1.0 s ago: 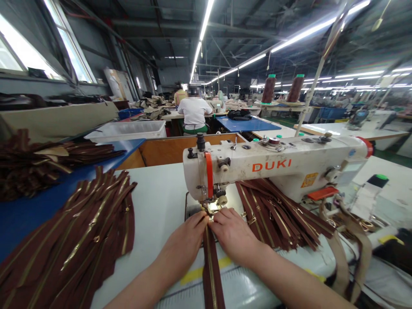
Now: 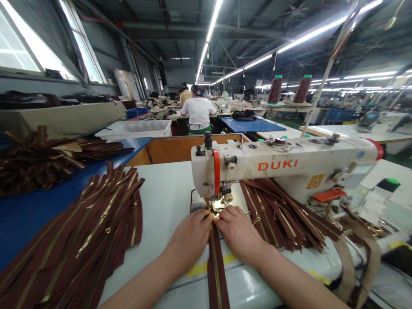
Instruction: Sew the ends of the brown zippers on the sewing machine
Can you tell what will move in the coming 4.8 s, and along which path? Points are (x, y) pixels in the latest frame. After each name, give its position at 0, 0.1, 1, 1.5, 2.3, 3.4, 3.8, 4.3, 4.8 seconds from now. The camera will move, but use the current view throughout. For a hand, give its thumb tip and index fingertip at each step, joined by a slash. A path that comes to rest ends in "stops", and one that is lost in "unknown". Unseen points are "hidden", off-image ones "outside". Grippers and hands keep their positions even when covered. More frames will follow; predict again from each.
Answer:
brown zipper with gold teeth: (216, 268) (213, 268) (212, 256) (217, 263) (218, 265) (219, 281) (219, 283) (219, 283) (218, 278)
right hand: (217, 227)/(215, 226) (217, 228)/(212, 227) (229, 262)/(218, 263) (230, 259)/(223, 270) (223, 263)/(218, 261) (228, 262)/(222, 259) (228, 267)/(224, 263) (227, 263)/(222, 258) (225, 259)/(221, 256)

